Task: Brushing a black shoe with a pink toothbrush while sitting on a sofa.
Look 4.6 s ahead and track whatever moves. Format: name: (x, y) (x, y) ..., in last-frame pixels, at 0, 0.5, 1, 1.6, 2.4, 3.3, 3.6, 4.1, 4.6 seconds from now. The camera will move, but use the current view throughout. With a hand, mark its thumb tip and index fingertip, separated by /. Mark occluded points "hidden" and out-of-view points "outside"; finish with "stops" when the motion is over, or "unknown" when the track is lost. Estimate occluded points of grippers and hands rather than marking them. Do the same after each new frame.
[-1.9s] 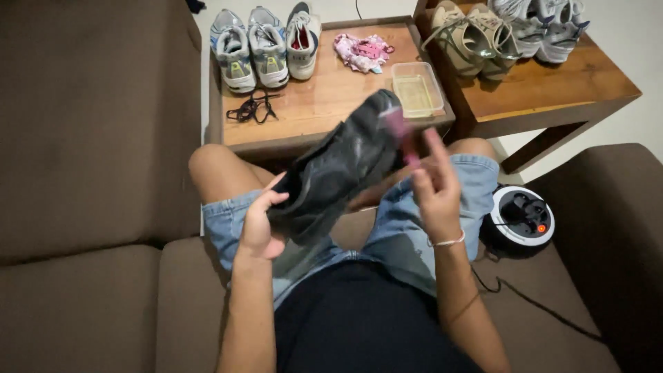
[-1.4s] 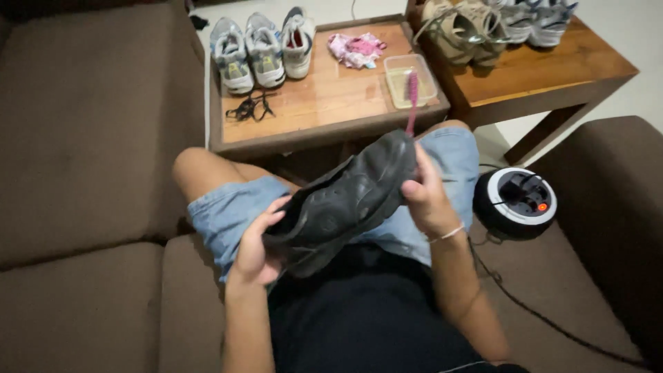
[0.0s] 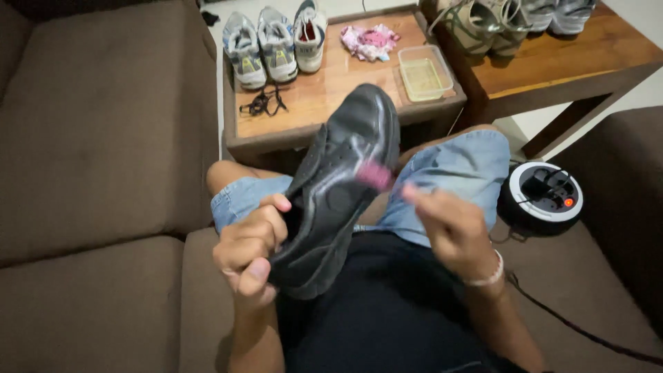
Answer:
black leather shoe: (334, 192) (353, 198) (346, 184) (390, 75) (356, 92) (336, 95) (338, 97) (355, 94) (384, 93)
pink toothbrush: (399, 188) (435, 169) (477, 142) (539, 53) (405, 102) (387, 166) (391, 150) (398, 144) (416, 128)
left hand: (265, 259)/(258, 271) (267, 259)/(263, 270) (251, 230)/(248, 236) (233, 39)/(249, 38) (322, 72)/(343, 57) (297, 54)/(341, 47) (301, 52)/(349, 55) (312, 55)/(342, 36) (350, 79)/(353, 53)
right hand: (419, 209)/(406, 192) (452, 194)/(451, 170) (474, 181)/(466, 178) (516, 82)/(484, 62) (425, 132)/(414, 107) (416, 178)/(396, 165) (418, 167)/(402, 154) (421, 161)/(406, 148) (439, 154)/(426, 135)

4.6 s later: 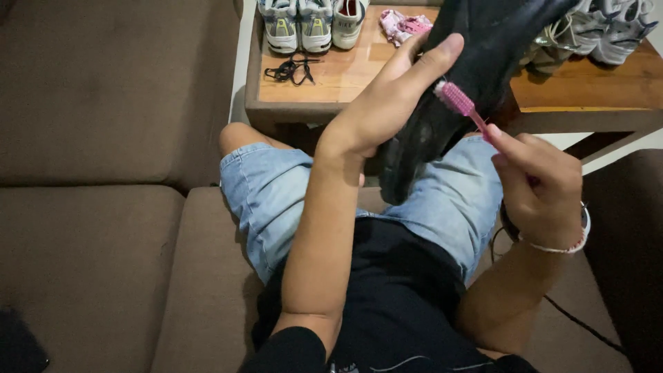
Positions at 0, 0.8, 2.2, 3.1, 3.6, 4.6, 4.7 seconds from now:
black leather shoe: (466, 73) (448, 68) (416, 67) (468, 75) (488, 79) (445, 83) (448, 74)
pink toothbrush: (478, 119) (459, 155) (458, 155) (483, 125) (537, 115) (464, 150) (450, 165)
left hand: (450, 44)/(432, 24) (419, 11)/(450, 16) outside (449, 46)/(422, 20) (471, 84)/(461, 35) (418, 35)/(443, 37) (419, 43)/(440, 38)
right hand: (495, 151)/(490, 128) (487, 177)/(475, 157) (484, 179)/(473, 155) (507, 151)/(505, 132) (545, 146)/(552, 120) (490, 173)/(485, 153) (479, 185)/(471, 165)

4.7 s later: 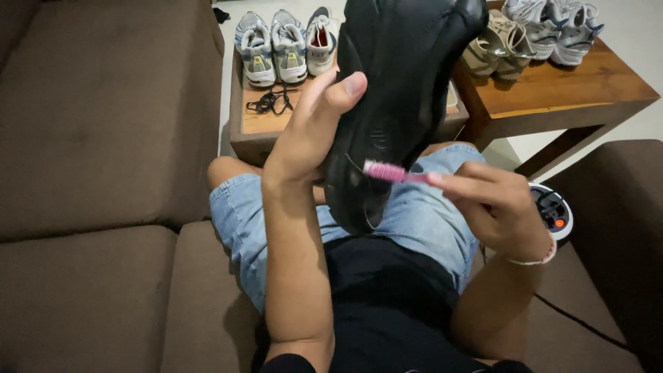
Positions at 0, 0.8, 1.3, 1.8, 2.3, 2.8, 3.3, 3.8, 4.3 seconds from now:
black leather shoe: (394, 98) (420, 108) (415, 113) (414, 112) (396, 100) (380, 106) (368, 106) (365, 115) (364, 116)
pink toothbrush: (414, 177) (451, 143) (458, 143) (446, 150) (422, 167) (415, 186) (408, 192) (405, 200) (401, 204)
left hand: (360, 77)/(384, 67) (405, 141)/(398, 71) (400, 143)/(397, 79) (399, 141)/(396, 77) (375, 99)/(372, 44) (353, 79)/(370, 63) (329, 62)/(356, 69) (329, 67)/(367, 92) (320, 58)/(368, 68)
right hand: (444, 192)/(432, 175) (475, 161)/(465, 145) (479, 164)/(471, 145) (468, 170)/(458, 153) (452, 179)/(438, 163) (446, 195)/(429, 181) (439, 198)/(422, 186) (439, 206)/(420, 194) (437, 207)/(416, 196)

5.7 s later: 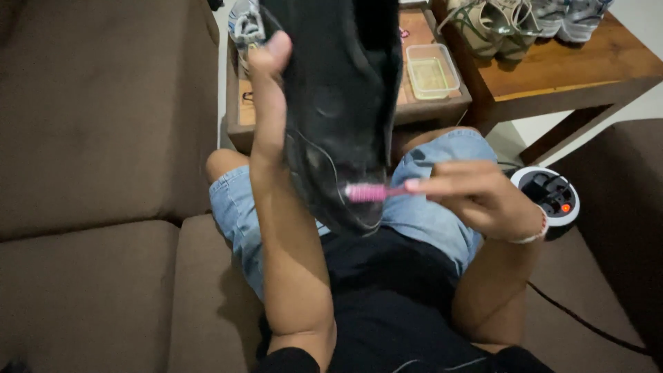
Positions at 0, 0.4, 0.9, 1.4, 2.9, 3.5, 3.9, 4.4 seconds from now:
black leather shoe: (337, 98) (371, 103) (373, 105) (349, 100) (378, 102) (325, 101) stops
pink toothbrush: (396, 191) (414, 156) (413, 163) (401, 185) (389, 194) (392, 186) (402, 181) (420, 174)
left hand: (282, 39)/(308, 15) (333, 57)/(362, 65) (338, 58)/(373, 67) (296, 43)/(335, 30) (344, 60)/(375, 58) (255, 37)/(288, 17) (259, 42)/(296, 29) (253, 22)/(288, 27)
right hand: (429, 195)/(408, 184) (443, 167)/(431, 152) (441, 174)/(429, 160) (434, 188)/(417, 176) (425, 195)/(404, 184) (423, 192)/(406, 182) (432, 184)/(418, 174) (438, 183)/(420, 173)

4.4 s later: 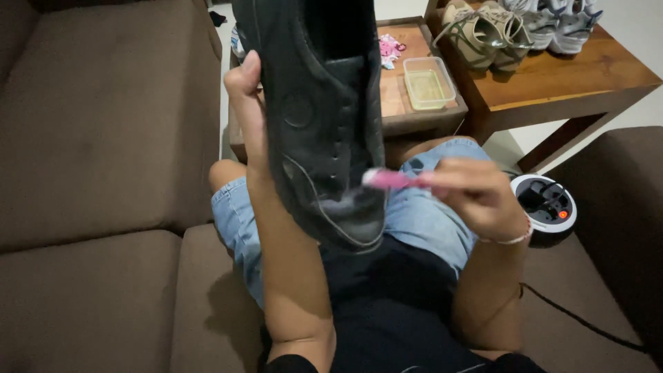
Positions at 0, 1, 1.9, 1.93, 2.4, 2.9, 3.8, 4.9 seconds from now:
black leather shoe: (321, 114) (394, 83) (366, 125) (367, 124) (363, 128) (361, 123) (365, 119) (375, 128)
pink toothbrush: (414, 181) (472, 86) (405, 128) (406, 126) (388, 166) (386, 182) (385, 208) (420, 133)
left hand: (257, 43)/(289, 47) (389, 54)/(359, 20) (345, 94)/(357, 98) (346, 95)/(359, 99) (346, 91)/(349, 105) (337, 81)/(357, 90) (339, 82)/(362, 87) (355, 105)/(358, 115)
right hand: (432, 190)/(415, 180) (416, 152)/(455, 102) (426, 150)/(413, 128) (422, 154)/(406, 137) (417, 175)/(403, 163) (417, 188)/(399, 173) (422, 211)/(394, 200) (443, 155)/(430, 134)

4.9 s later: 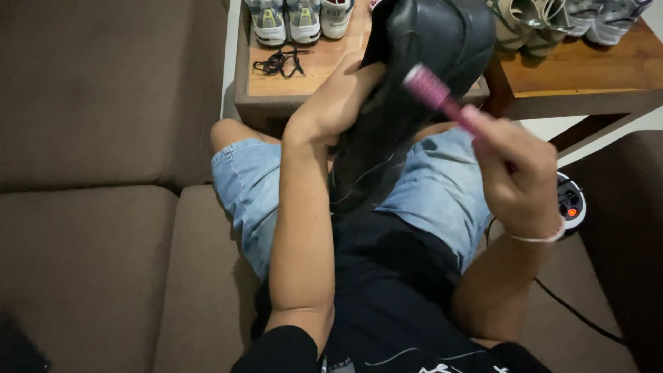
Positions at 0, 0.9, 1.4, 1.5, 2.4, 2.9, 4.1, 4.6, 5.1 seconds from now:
black leather shoe: (404, 98) (414, 97) (433, 55) (440, 45) (374, 29) (417, 30) (396, 120) stops
pink toothbrush: (454, 109) (501, 80) (502, 78) (493, 81) (468, 107) (484, 106) (411, 173) (412, 182) (415, 188)
left hand: (386, 68)/(387, 81) (397, 68)/(406, 73) (412, 48)/outside (403, 46)/outside (385, 19)/outside (371, 38)/outside (402, 58)/(409, 38) (391, 73)/(407, 70) (390, 66)/(404, 27)
right hand: (474, 137)/(466, 112) (510, 119)/(516, 88) (507, 125)/(516, 89) (501, 129)/(506, 96) (491, 135)/(485, 111) (497, 134)/(501, 111) (449, 184)/(425, 165) (448, 192)/(424, 172) (448, 194)/(425, 182)

